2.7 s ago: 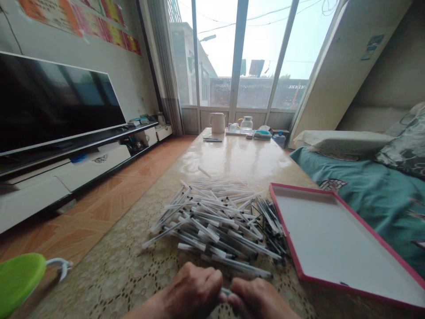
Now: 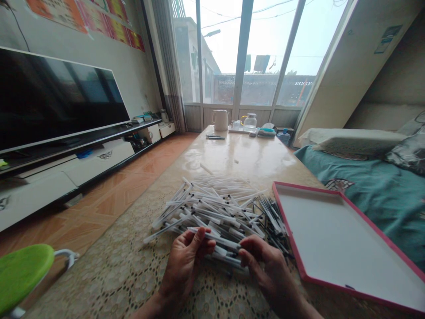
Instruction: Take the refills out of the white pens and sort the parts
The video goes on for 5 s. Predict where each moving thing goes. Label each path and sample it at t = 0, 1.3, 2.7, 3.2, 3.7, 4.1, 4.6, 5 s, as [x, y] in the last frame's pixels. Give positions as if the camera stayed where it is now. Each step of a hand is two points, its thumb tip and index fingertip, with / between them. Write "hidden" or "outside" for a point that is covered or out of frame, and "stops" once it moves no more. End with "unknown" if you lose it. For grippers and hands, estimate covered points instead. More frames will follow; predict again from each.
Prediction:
white pen: [216, 238] [219, 238] [200, 220] [212, 226] hidden hidden hidden hidden
thin pen refill: hidden hidden [263, 216] [284, 216] hidden hidden hidden hidden
left hand: [207, 228]/[208, 232] [210, 230]/[211, 232] [187, 219]/[185, 219] [209, 229]/[208, 223] [217, 183]/[213, 178] [226, 208]/[230, 208] [230, 238]/[233, 236] [216, 261]/[221, 257]
right hand: [241, 250]/[241, 255] [245, 243]/[240, 263] [276, 218]/[276, 221] [279, 214]/[280, 209] [261, 226]/[256, 224] [259, 226]/[254, 223] [252, 243]/[258, 225] [241, 254]/[248, 267]

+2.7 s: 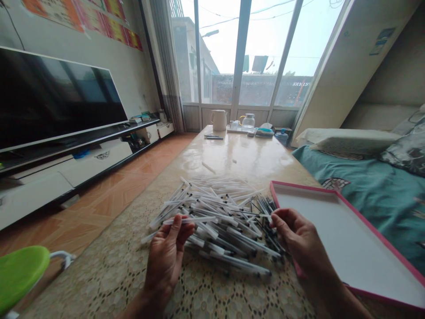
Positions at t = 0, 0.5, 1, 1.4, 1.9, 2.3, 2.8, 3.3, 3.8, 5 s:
white pen: [198, 220] [209, 225] hidden hidden hidden hidden hidden hidden hidden hidden
white pen: hidden hidden hidden hidden hidden [225, 257] [216, 285] [220, 294] [261, 254] [218, 243]
thin pen refill: [260, 215] [281, 215] hidden hidden hidden hidden hidden hidden hidden hidden
left hand: [184, 219]/[183, 218] [206, 228]/[206, 223] [215, 183]/[211, 178] [224, 208]/[228, 208] [227, 238]/[230, 235] [213, 260]/[218, 257] [210, 290]/[207, 290] [219, 303]/[209, 300] [201, 272]/[199, 282] [205, 234]/[208, 234]
right hand: [273, 217]/[273, 220] [276, 213]/[277, 209] [258, 225]/[253, 224] [256, 226]/[251, 222] [249, 242]/[255, 224] [238, 253]/[245, 266] [233, 301]/[229, 301] [225, 302]/[237, 315] [271, 263]/[274, 274] [243, 244]/[246, 267]

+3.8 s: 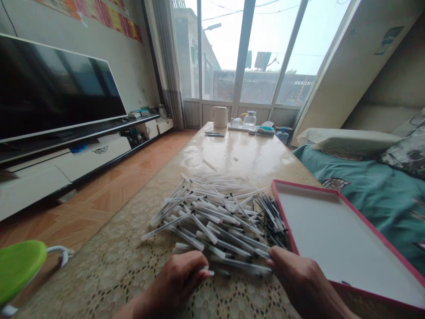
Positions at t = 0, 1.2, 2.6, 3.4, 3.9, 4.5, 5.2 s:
white pen: [264, 253] [222, 243] [220, 241] [219, 240] [218, 238] [202, 224] [222, 238]
left hand: [204, 271]/[201, 280] [208, 233]/[211, 233] [208, 233]/[209, 234] [208, 232]/[209, 233] [206, 231]/[207, 232] [192, 224]/[192, 220] [213, 235]/[212, 229]
right hand: [274, 263]/[277, 274] [247, 244]/[249, 267] [247, 248]/[246, 267] [243, 250]/[242, 255] [241, 249]/[246, 250] [290, 213]/[293, 216] [246, 247]/[237, 245]

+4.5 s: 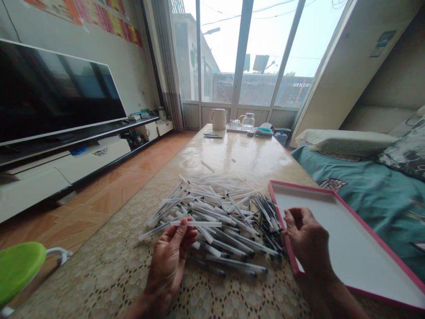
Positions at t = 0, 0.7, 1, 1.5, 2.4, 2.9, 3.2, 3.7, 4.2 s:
white pen: [197, 223] [216, 236] [252, 206] [245, 198] stops
white pen: hidden hidden hidden hidden [230, 243] [237, 238] [236, 279] [221, 257] [224, 287]
left hand: [188, 224]/[188, 219] [208, 234]/[208, 228] [200, 228]/[201, 227] [202, 230]/[205, 232] [211, 241]/[209, 230] [228, 263]/[235, 262] [215, 279]/[213, 292] [215, 260]/[216, 261] [219, 294]/[210, 293]
right hand: [284, 212]/[287, 215] [240, 246]/[232, 244] [258, 215]/[255, 213] [248, 224]/[247, 218] [242, 240]/[238, 238] [236, 245]/[231, 238] [265, 252]/[262, 249] [237, 262]/[230, 266] [229, 296]/[238, 303]

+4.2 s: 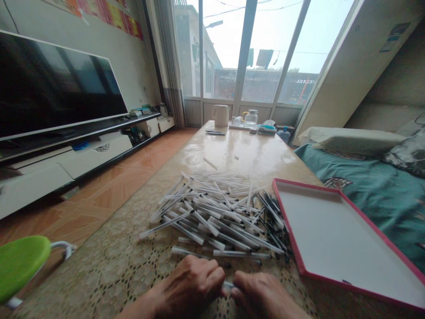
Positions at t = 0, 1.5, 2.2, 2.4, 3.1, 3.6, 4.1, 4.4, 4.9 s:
white pen: [228, 284] [225, 244] [223, 242] [224, 243] [224, 242] stops
left hand: [224, 292]/[215, 291] [210, 239]/[209, 238] [208, 237]/[206, 238] [209, 237]/[207, 238] [209, 237]/[207, 238] [209, 237]/[207, 236] [204, 233]/[203, 236] [209, 238]/[206, 238] [206, 233]/[203, 236]
right hand: [233, 294]/[242, 301] [255, 252]/[256, 275] [251, 253]/[251, 259] [255, 253]/[256, 275] [253, 252]/[255, 276] [253, 251]/[251, 265] [251, 258]/[248, 257] [252, 250]/[251, 275] [250, 247]/[252, 257]

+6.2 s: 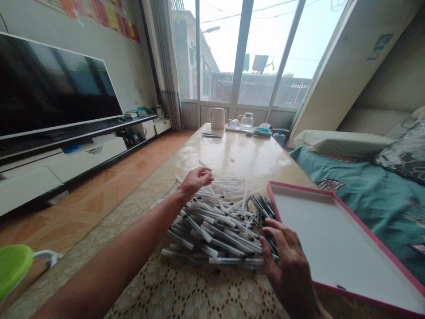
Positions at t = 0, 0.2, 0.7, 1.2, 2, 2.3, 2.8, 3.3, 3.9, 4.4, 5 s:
white pen: hidden hidden hidden hidden [222, 288] [236, 278] [227, 263] [218, 252] [215, 250] stops
left hand: [214, 173]/[212, 174] [212, 178]/[211, 175] [200, 196]/[204, 195] [212, 228]/[215, 231] [220, 299]/[208, 295] [209, 273]/[195, 292] [219, 273]/[221, 264] [207, 247]/[205, 247] [202, 244]/[201, 246] stops
right hand: [264, 241]/[263, 233] [265, 241]/[263, 234] [263, 242]/[260, 236] [254, 255]/[251, 237] [232, 294]/[239, 301] [250, 278]/[256, 288] [234, 270]/[234, 282] [248, 256]/[252, 283] [243, 266]/[241, 269] [247, 261]/[249, 282] [246, 260]/[246, 278]

